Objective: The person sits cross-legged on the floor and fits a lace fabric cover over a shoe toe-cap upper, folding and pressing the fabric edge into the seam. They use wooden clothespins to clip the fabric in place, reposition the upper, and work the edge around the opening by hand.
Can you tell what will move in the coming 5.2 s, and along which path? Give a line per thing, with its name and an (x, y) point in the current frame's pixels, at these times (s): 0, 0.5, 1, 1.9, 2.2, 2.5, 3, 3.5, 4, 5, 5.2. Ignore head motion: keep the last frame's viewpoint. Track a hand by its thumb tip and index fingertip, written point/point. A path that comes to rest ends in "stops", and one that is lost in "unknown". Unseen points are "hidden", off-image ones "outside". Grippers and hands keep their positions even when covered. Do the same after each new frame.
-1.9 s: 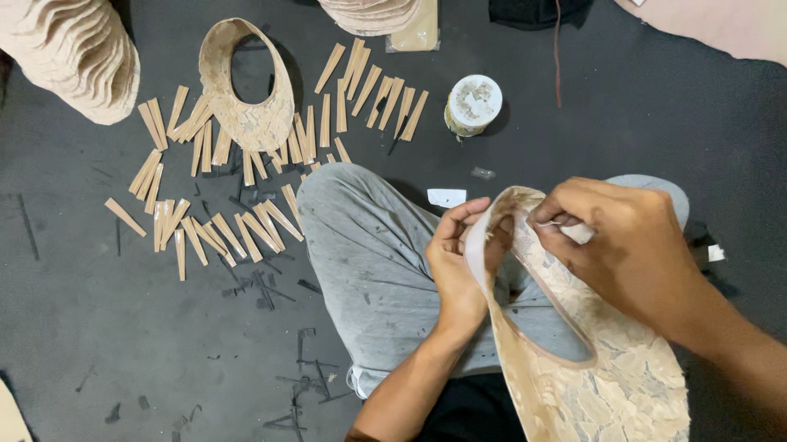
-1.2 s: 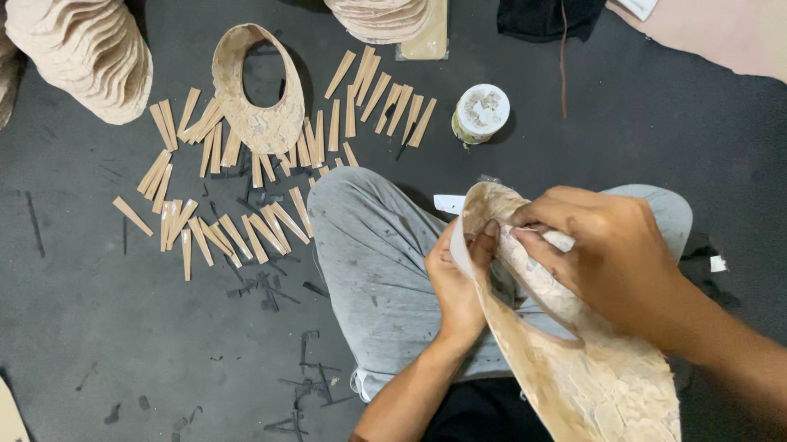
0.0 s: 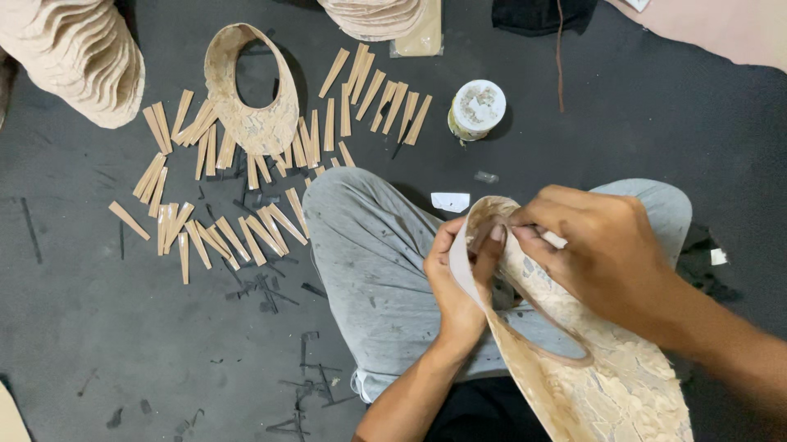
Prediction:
beige lace shoe upper: (584, 334) (582, 338) (582, 343) (574, 330) (557, 327) (554, 328) (548, 330) (529, 307) (551, 266) (539, 212) (535, 200)
left hand: (497, 231)/(486, 221) (498, 232)/(488, 209) (490, 236)/(486, 210) (503, 231)/(497, 212) (502, 239)/(500, 230) (505, 249)/(503, 227) (491, 244)/(497, 225) (497, 232)/(495, 207) (482, 204)/(493, 214) (513, 209)/(513, 224) (494, 179)/(503, 196)
right hand: (517, 233)/(518, 225) (516, 243)/(521, 193) (518, 232)/(519, 181) (509, 234)/(513, 154) (527, 217)/(526, 135) (518, 223)/(513, 145) (542, 223)/(530, 132) (543, 211)/(571, 139) (609, 204)/(644, 193) (564, 218)/(618, 127) (564, 237)/(607, 152)

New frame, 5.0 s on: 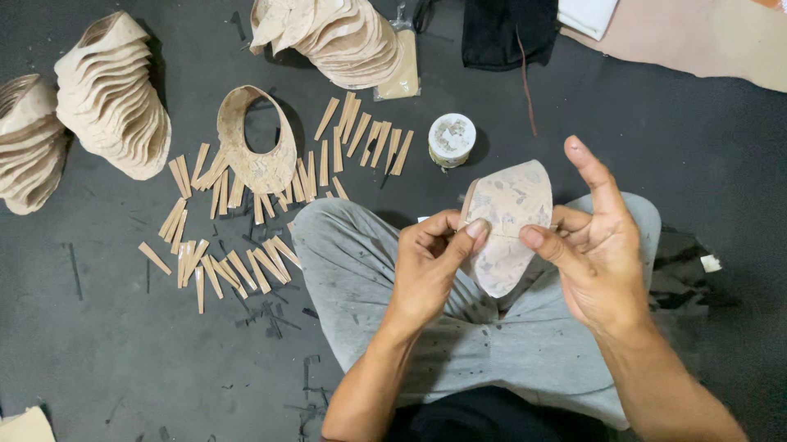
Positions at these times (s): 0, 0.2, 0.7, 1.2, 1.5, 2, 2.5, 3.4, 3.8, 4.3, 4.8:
beige lace shoe upper: (507, 227) (503, 216) (504, 223) (506, 230) (513, 232) (514, 233) (589, 191) (504, 295) (511, 319) (508, 238) (505, 217)
left hand: (481, 226)/(484, 240) (462, 200)/(475, 215) (477, 166)/(498, 198) (486, 172)/(514, 192) (495, 179)/(508, 214) (493, 186)/(502, 208) (451, 200)/(467, 177) (453, 225)/(450, 202) (469, 231)/(461, 213) (433, 224)/(462, 206) (468, 213)/(479, 180)
right hand: (529, 231)/(571, 145) (530, 248)/(567, 168) (539, 265)/(577, 187) (521, 269)/(580, 191) (521, 264)/(584, 192) (542, 255)/(597, 192) (546, 251)/(645, 227) (535, 236)/(541, 205) (527, 231)/(536, 210) (524, 248)/(541, 239) (548, 263)/(574, 193)

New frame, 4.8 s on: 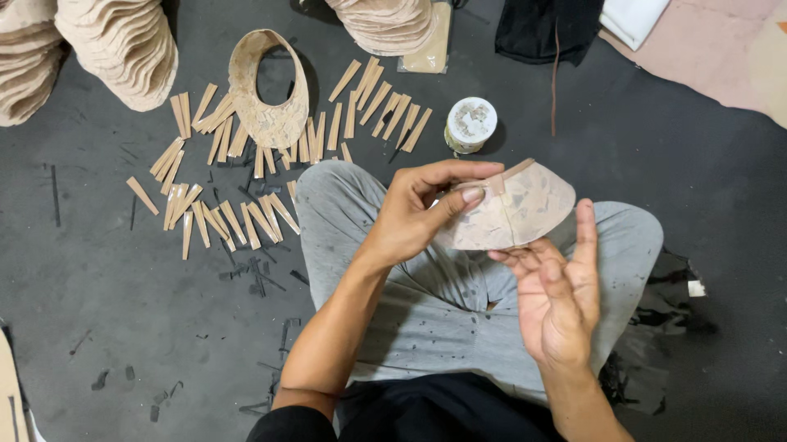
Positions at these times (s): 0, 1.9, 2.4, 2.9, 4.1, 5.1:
beige lace shoe upper: (514, 209) outside outside (532, 74) (522, 234) (492, 208)
left hand: (479, 198)/(496, 167) outside outside (472, 62)/(482, 3) (445, 117)/(446, 126) (453, 180)/(467, 175)

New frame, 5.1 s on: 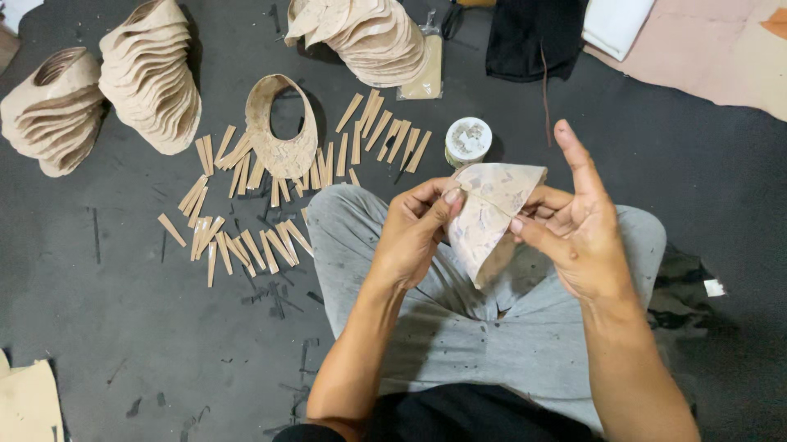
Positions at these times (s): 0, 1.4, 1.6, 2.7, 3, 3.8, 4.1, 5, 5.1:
beige lace shoe upper: (492, 219) (424, 326) (426, 331) (417, 351) (413, 349) (422, 348) (427, 339) (436, 327) (423, 326)
left hand: (453, 195)/(467, 189) (377, 264)/(370, 249) (379, 273)/(372, 258) (379, 280)/(367, 265) (381, 272)/(365, 259) (386, 265)/(366, 264) (390, 263)/(366, 268) stops
right hand: (515, 224)/(563, 126) (399, 259)/(394, 189) (401, 268)/(397, 198) (393, 266)/(393, 196) (393, 264)/(390, 193) (400, 264)/(402, 194) (399, 263)/(400, 193) (399, 257)/(400, 180) (397, 254)/(394, 176)

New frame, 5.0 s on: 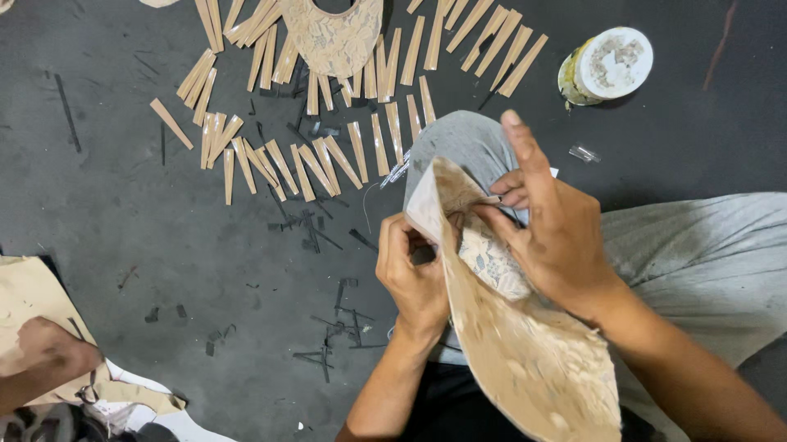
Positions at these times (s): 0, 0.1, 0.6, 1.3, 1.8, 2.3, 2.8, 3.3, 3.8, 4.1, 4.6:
beige lace shoe upper: (516, 313) (499, 306) (523, 342) (537, 353) (644, 235) (654, 203) (653, 217) (680, 184) (708, 207) (701, 176) outside
left hand: (454, 221)/(428, 222) (452, 221)/(425, 220) (506, 231)/(495, 211) (526, 232)/(521, 222) (566, 203)/(581, 198) (618, 238)/(628, 215) (621, 215)/(624, 225) (707, 135)/(680, 152) (722, 192)/(682, 207) (719, 125)/(680, 157) unknown
right hand: (475, 214)/(513, 120) (475, 211)/(503, 111) (527, 226)/(555, 121) (559, 233)/(589, 122) (699, 236)/outside (677, 245)/outside (675, 256)/outside (746, 242)/outside (704, 255)/outside (776, 219)/outside outside

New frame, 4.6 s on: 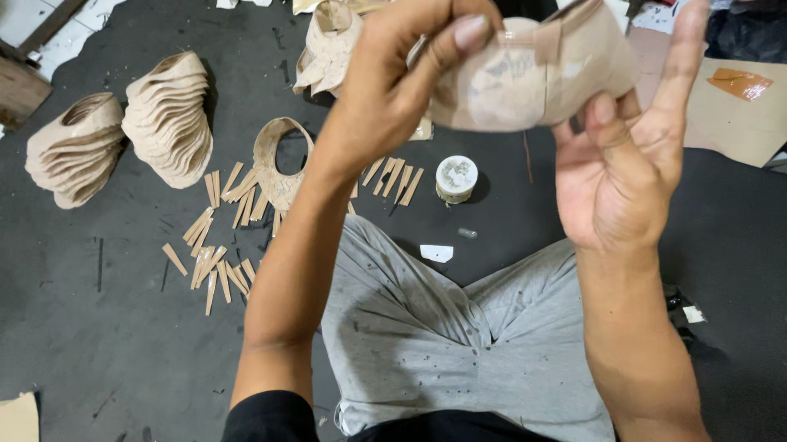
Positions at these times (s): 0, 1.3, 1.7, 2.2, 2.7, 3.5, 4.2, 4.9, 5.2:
beige lace shoe upper: (531, 71) (550, 212) (558, 190) (640, 139) (492, 219) (472, 197) (508, 199) (504, 220) (540, 164)
left hand: (470, 38)/(477, 39) (523, 183)/(524, 192) (486, 173)/(498, 186) (474, 199)/(492, 194) (453, 217)/(469, 215) (415, 173)/(445, 198) (487, 210)/(483, 221) (483, 215)/(487, 225) (440, 193)/(461, 233)
right hand: (599, 119)/(689, 29) (561, 233)/(637, 148) (575, 192)/(684, 117) (540, 231)/(548, 197) (531, 225)/(616, 135) (499, 203)/(566, 122) (523, 221)/(582, 142) (519, 229)/(559, 153) (528, 223)/(612, 137)

